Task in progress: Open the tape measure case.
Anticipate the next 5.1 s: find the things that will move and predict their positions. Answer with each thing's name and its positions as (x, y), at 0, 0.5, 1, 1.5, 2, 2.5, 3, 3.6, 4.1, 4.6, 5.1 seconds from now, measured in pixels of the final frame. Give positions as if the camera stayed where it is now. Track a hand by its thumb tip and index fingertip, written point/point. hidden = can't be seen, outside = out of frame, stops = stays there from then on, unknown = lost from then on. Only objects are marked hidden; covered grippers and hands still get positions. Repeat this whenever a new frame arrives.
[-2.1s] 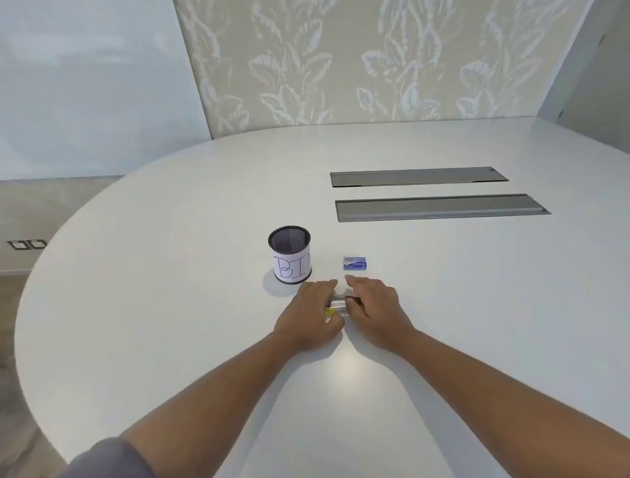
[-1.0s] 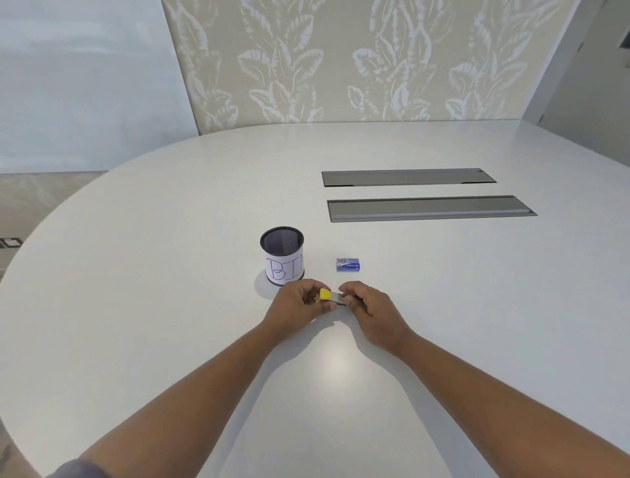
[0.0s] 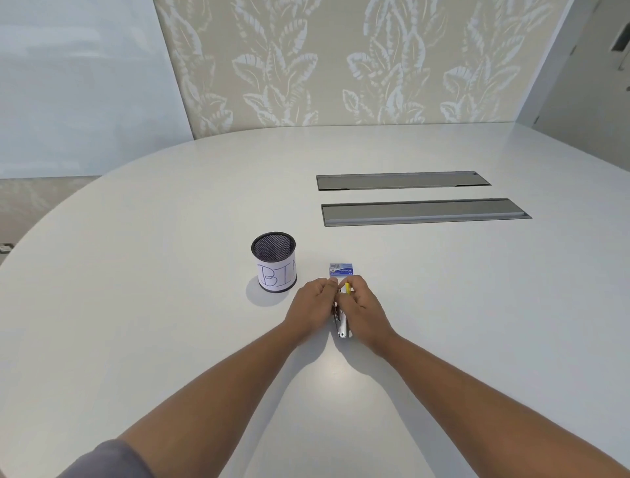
yellow and silver stapler: (343, 311) (339, 303) (334, 293) (333, 303) (332, 306) stops
left hand: (333, 278)/(334, 302) (328, 280)/(338, 295) (316, 286)/(326, 288) (320, 295)/(320, 316) (318, 303)/(318, 317) (314, 298)/(316, 311) (314, 298)/(316, 312) (313, 298)/(315, 313) (320, 304)/(319, 317) stops
right hand: (341, 296)/(338, 294) (332, 285)/(326, 283) (320, 300)/(325, 290) (320, 307)/(329, 289) (320, 309)/(329, 297) (318, 309)/(340, 315) (319, 308)/(341, 317) (319, 308)/(340, 316) (318, 311)/(333, 296) (322, 308)/(340, 311) (320, 308)/(339, 311)

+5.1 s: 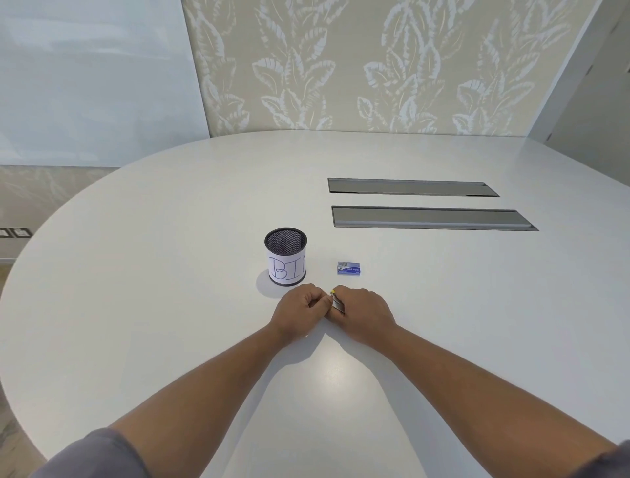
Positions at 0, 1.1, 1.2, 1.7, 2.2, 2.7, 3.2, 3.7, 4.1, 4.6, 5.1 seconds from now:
yellow and silver stapler: (338, 303) (336, 301) (337, 300) (335, 301) (343, 303) (344, 297) (351, 298) (349, 306) (347, 300) (349, 290) (350, 291)
left hand: (327, 298)/(327, 312) (325, 298)/(325, 314) (324, 298)/(324, 314) (324, 298)/(322, 314) (325, 288)/(316, 312) (319, 282)/(317, 303) (336, 288)/(336, 287) (342, 291)/(346, 300) (343, 284)/(346, 297) stops
right hand: (327, 303)/(345, 307) (325, 303)/(345, 309) (325, 304)/(346, 308) (325, 304)/(346, 309) (342, 310)/(347, 301) (339, 301)/(348, 307) (347, 286)/(343, 286) (346, 298)/(353, 297) (345, 297)/(352, 297) (342, 283)/(356, 299) (343, 285)/(354, 300)

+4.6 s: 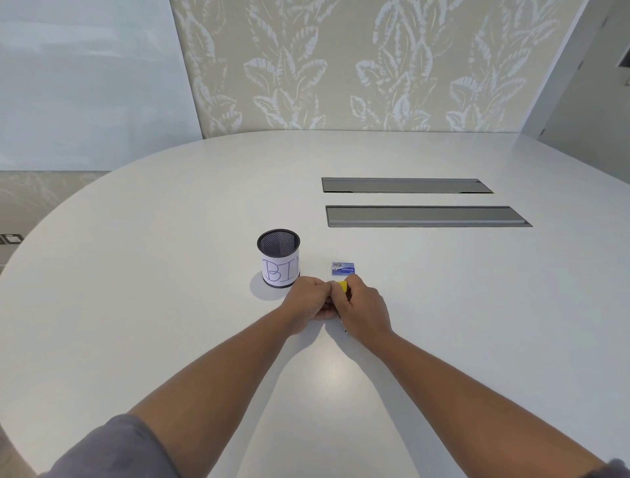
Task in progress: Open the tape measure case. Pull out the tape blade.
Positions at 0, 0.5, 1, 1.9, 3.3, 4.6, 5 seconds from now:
yellow and silver stapler: (344, 291) (344, 291) (345, 290) (348, 306) (340, 325) (341, 335) (342, 341)
left hand: (334, 285)/(338, 298) (335, 288)/(337, 296) (335, 291)/(336, 296) (329, 289)/(338, 290) (325, 296)/(330, 294) (323, 297)/(334, 283) (322, 297)/(333, 290)
right hand: (336, 283)/(350, 299) (337, 286)/(348, 301) (338, 286)/(347, 302) (342, 302)/(361, 308) (335, 351)/(340, 331) (334, 309)/(329, 301) (333, 303)/(333, 300)

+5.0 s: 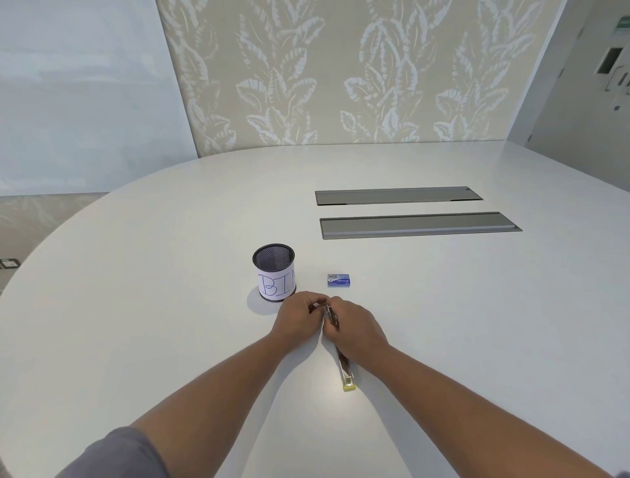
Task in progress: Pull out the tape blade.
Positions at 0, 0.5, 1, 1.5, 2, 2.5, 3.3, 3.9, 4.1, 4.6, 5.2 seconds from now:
right hand: (329, 315)/(329, 311) (329, 315)/(330, 317) (329, 317)/(336, 320) (330, 321)/(338, 323) (346, 310)/(340, 311) (342, 311)/(326, 311) (348, 318)/(333, 322) (339, 320)/(333, 318) (342, 316)/(336, 319) (341, 314)/(338, 315) (342, 322)/(337, 322)

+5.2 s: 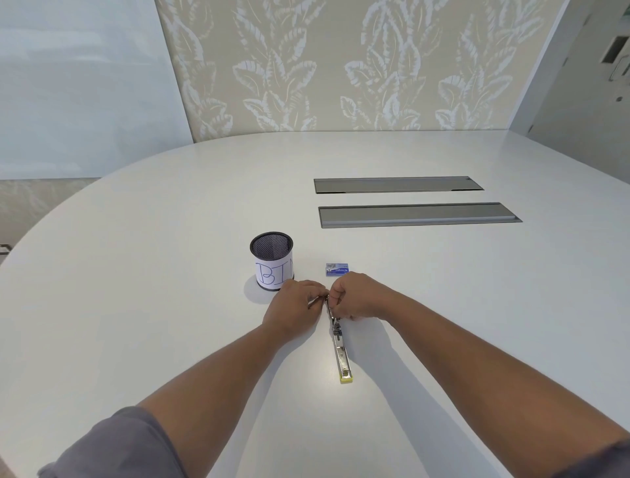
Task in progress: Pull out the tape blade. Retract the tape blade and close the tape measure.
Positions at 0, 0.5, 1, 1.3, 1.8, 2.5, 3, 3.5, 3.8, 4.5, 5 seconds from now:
short strip of staples: hidden hidden hidden hidden (332, 292) (283, 248) hidden hidden hidden hidden hidden
left hand: (317, 299)/(331, 294) (316, 299)/(331, 297) (318, 299)/(331, 294) (318, 298)/(330, 294) (318, 298)/(331, 296) (317, 298)/(328, 294) (317, 297)/(329, 293) (321, 297)/(330, 293) (320, 296)/(330, 290) (343, 274)/(336, 255) (337, 273)/(334, 265)
right hand: (341, 313)/(335, 312) (339, 307)/(334, 310) (344, 312)/(339, 313) (346, 315)/(341, 314) (334, 299)/(334, 293) (286, 246)/(281, 243) (318, 255)/(312, 255) (345, 303)/(338, 300) (347, 302)/(340, 297) (348, 275)/(349, 261) (347, 277)/(345, 269)

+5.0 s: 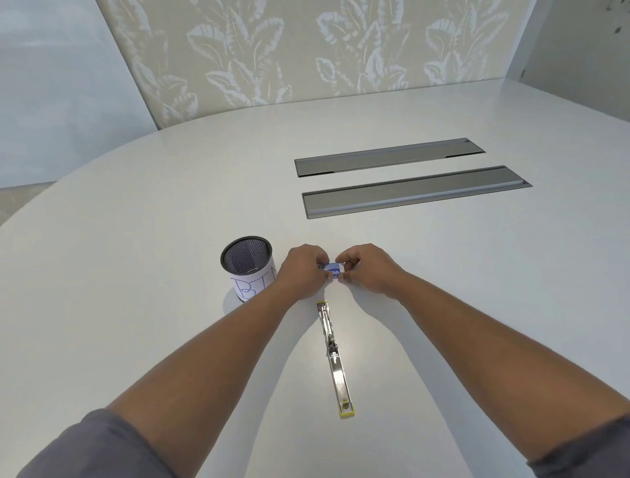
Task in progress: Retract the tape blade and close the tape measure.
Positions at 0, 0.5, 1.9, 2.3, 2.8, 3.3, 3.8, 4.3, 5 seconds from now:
right hand: (341, 277)/(338, 268) (344, 269)/(342, 264) (346, 268)/(341, 268) (345, 284)/(342, 281) (350, 277)/(345, 272) (353, 272)/(343, 266) (350, 269)/(340, 269) (347, 272)/(341, 274) (345, 275)/(340, 266)

